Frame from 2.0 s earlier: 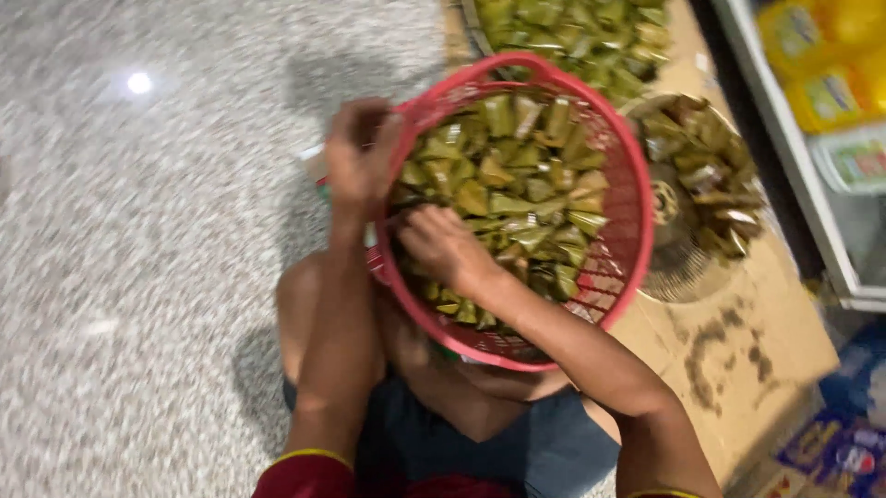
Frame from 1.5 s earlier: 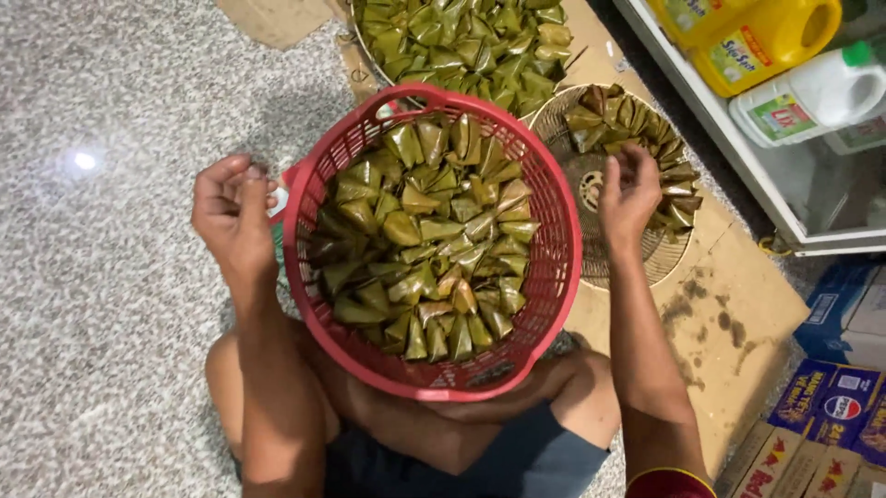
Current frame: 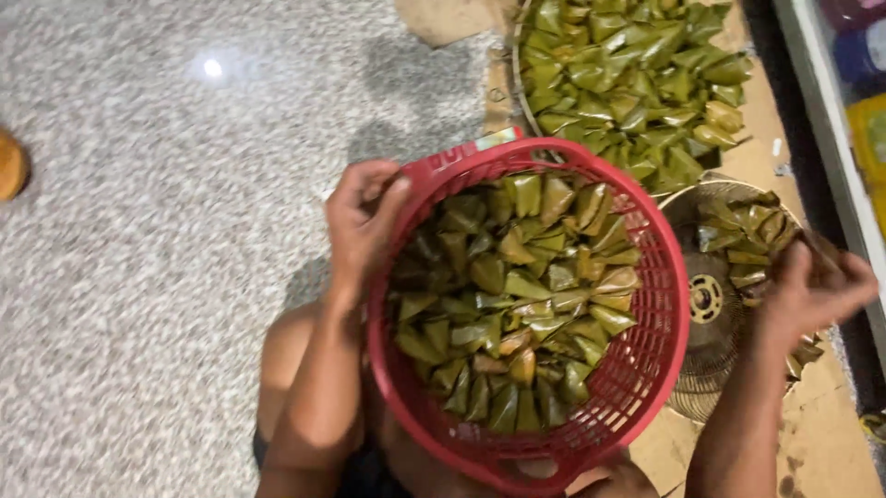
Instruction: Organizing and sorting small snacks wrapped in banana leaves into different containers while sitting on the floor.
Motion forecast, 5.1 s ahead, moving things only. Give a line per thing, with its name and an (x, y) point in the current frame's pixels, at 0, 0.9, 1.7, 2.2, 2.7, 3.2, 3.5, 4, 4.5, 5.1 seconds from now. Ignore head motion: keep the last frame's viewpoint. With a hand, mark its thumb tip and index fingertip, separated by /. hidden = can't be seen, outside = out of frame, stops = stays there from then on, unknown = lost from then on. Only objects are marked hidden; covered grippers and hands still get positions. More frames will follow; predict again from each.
reddish-brown leaf-wrapped snack: (820, 257) (486, 297) (468, 293) (456, 290) (463, 297) stops
green leaf-wrapped snack: hidden hidden hidden hidden hidden (720, 216) (713, 211) (713, 223) (733, 306) (582, 394)
left hand: (405, 189)/(396, 173) (362, 194)/(356, 179) (364, 201)/(359, 184) (378, 192)/(372, 177) (370, 177)/(366, 163) (383, 174)/(378, 158) (389, 174)/(384, 160) (391, 177)/(386, 162) (474, 274)/(467, 222) (576, 447)/(598, 387)
right hand: (802, 248)/(849, 259) (478, 313)/(486, 279) (465, 306)/(478, 286) (458, 307)/(466, 292) (717, 288)/(736, 288) (706, 226)/(723, 200) (709, 217)/(715, 204) (706, 229)/(714, 233) (732, 331)/(747, 312) (554, 413)/(619, 366)

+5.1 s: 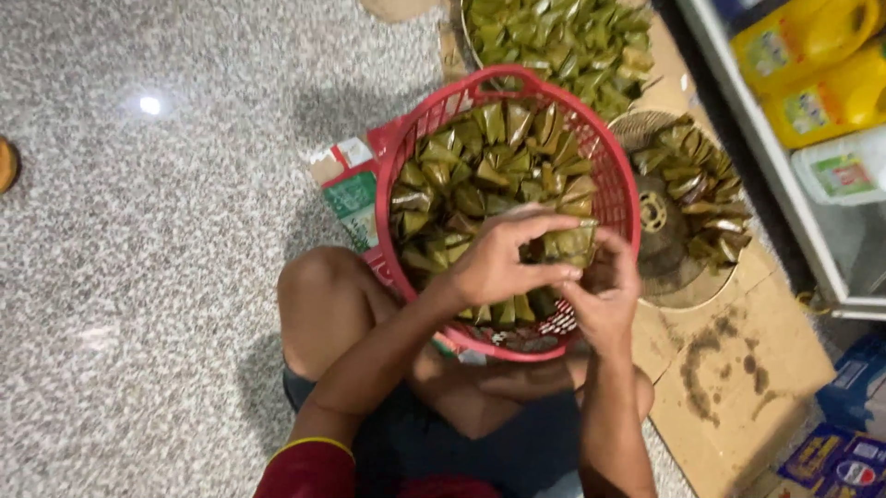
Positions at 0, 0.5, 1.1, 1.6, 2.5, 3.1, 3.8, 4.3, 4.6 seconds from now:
green leaf-wrapped snack: (570, 243) (561, 252) (515, 252) (498, 242) (494, 261) stops
dark green leaf-wrapped snack: hidden hidden hidden hidden (655, 160) (655, 160) (652, 190) (643, 231) (522, 261)
left hand: (573, 277)/(580, 225) (552, 262)/(557, 249) (354, 140)/(346, 127) (367, 142)/(360, 126) (376, 132)/(372, 123) (377, 118)/(371, 108) (387, 126)/(381, 112) (372, 131)/(367, 116) (370, 134)/(363, 120)
right hand: (551, 282)/(594, 234) (548, 266)/(576, 241) (519, 265)/(518, 242) (520, 256)/(479, 241) (561, 208)/(586, 191) (638, 180)/(671, 144) (658, 175)/(683, 183) (657, 235)/(668, 211) (529, 285)/(529, 252)

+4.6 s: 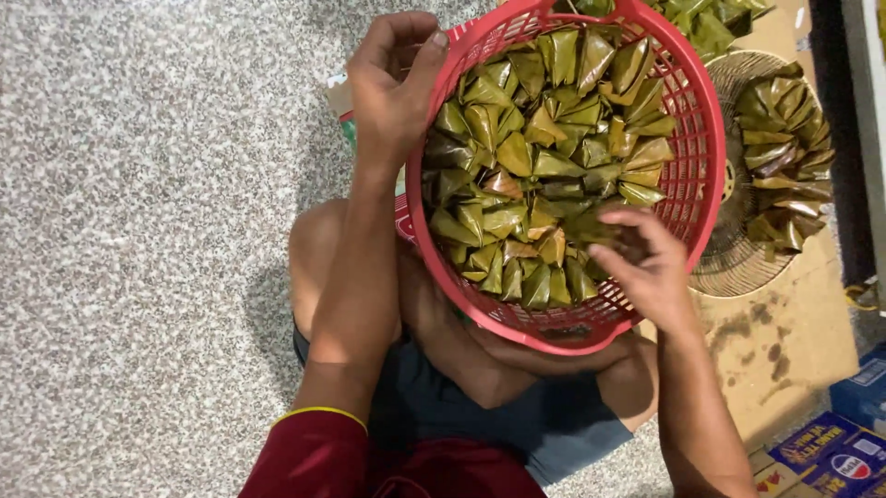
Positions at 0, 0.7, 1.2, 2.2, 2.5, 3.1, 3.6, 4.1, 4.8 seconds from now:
dark green leaf-wrapped snack: (592, 227) (561, 189) (558, 190) stops
olive leaf-wrapped snack: hidden hidden hidden (784, 221) (784, 221) (772, 222) (794, 237) (747, 223) (656, 193)
left hand: (444, 46)/(436, 25) (440, 48)/(435, 28) (449, 46)/(444, 26) (449, 28)/(450, 12) (454, 26)/(452, 11) (458, 33)/(457, 12) (469, 17)/(472, 6) (441, 35)/(438, 14) (442, 35)/(433, 14)
right hand: (594, 253)/(603, 217) (562, 196)/(570, 171) (553, 195)/(551, 184) (759, 238)/(800, 228) (761, 230)/(792, 232) (757, 248)/(775, 230) (804, 245)/(811, 216) (759, 244)/(743, 190) (684, 188)/(674, 151)

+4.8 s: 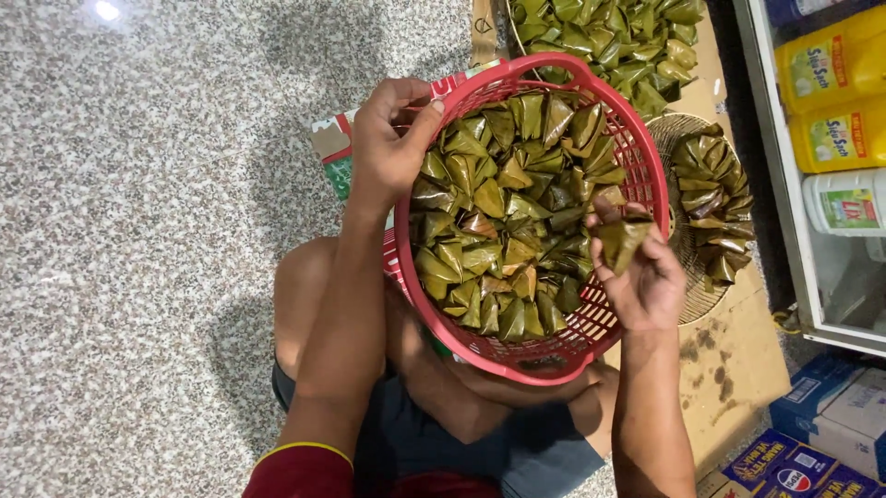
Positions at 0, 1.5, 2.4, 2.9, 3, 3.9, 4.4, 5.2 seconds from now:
olive leaf-wrapped snack: (622, 241) (552, 197) (584, 223) hidden hidden hidden hidden hidden
olive pyramid leaf-wrapped snack: hidden hidden hidden (726, 268) (720, 270) (690, 281) (631, 307) (628, 292)
left hand: (439, 109)/(431, 92) (438, 109)/(428, 89) (439, 108)/(435, 92) (449, 103)/(446, 89) (452, 105)/(446, 90) (640, 287)/(655, 238) (618, 298)/(646, 273) (621, 293)/(631, 278)
right hand: (644, 236)/(633, 204) (518, 222)/(539, 183) (747, 222)/(764, 213) (716, 271)/(742, 276) (705, 268)/(734, 278) (720, 302)/(703, 263) (630, 322)/(650, 287) (615, 304)/(632, 278)

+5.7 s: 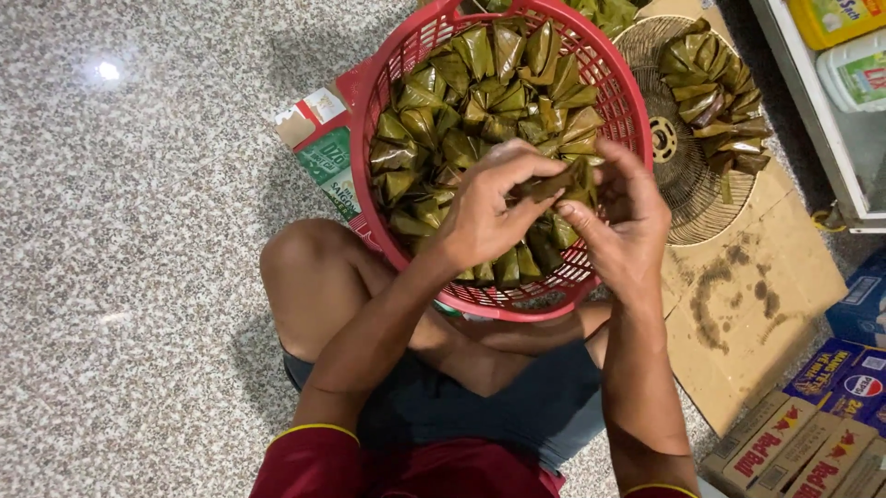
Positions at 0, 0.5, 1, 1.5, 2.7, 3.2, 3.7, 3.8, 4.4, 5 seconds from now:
olive pyramid leaf-wrapped snack: (565, 184) (569, 183) (571, 194) (586, 191) (604, 164) (643, 183) hidden hidden hidden hidden
brownish-green leaf-wrapped snack: hidden hidden hidden hidden (728, 180) (728, 180) (728, 180) (728, 180) (730, 211) (603, 258)
left hand: (558, 187)/(569, 172) (548, 194)/(567, 174) (554, 211)/(574, 176) (560, 195)/(581, 177) (594, 192)/(593, 193) (547, 171)/(537, 118) (243, 87)/(233, 85) (245, 87)/(236, 86) (253, 77)/(245, 68) (645, 298)/(647, 241)
right hand: (565, 203)/(600, 148) (567, 205)/(576, 167) (567, 207)/(586, 182) (711, 260)/(717, 259) (672, 240)/(667, 239) (699, 238)/(706, 236) (718, 203)/(757, 177) (715, 197)/(749, 179) (729, 209)/(730, 209) (624, 287)/(621, 246)

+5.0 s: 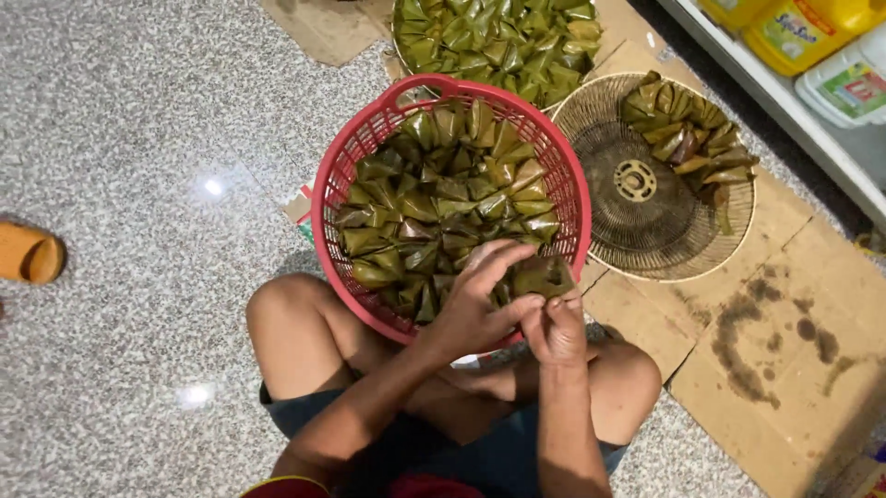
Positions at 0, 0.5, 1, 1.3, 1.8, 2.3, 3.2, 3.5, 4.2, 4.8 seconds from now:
round wire fan-guard tray: (642, 177) (642, 177) (642, 177) (642, 177) (642, 177) (642, 177) (642, 177) (642, 177) (629, 184) (619, 181)
brownish-green leaf-wrapped snack: (543, 277) (528, 292) (511, 289) (503, 286) (491, 203) (506, 203) (502, 207) (484, 209) stops
left hand: (540, 301)/(533, 246) (521, 311)/(516, 270) (497, 309)/(498, 288) (500, 307)/(494, 282) (498, 216)/(505, 207) (516, 225)/(507, 229) (522, 224)/(527, 217) (219, 246)/(209, 219) (214, 188)/(212, 174) (264, 196)/(266, 192)
right hand: (552, 300)/(552, 262) (534, 312)/(547, 278) (503, 307)/(525, 281) (506, 306)/(518, 288) (625, 259)/(619, 257) (609, 255)/(601, 256) (614, 251)/(605, 252) (652, 252)/(656, 249) (710, 261)/(707, 276) (659, 277)/(644, 298)

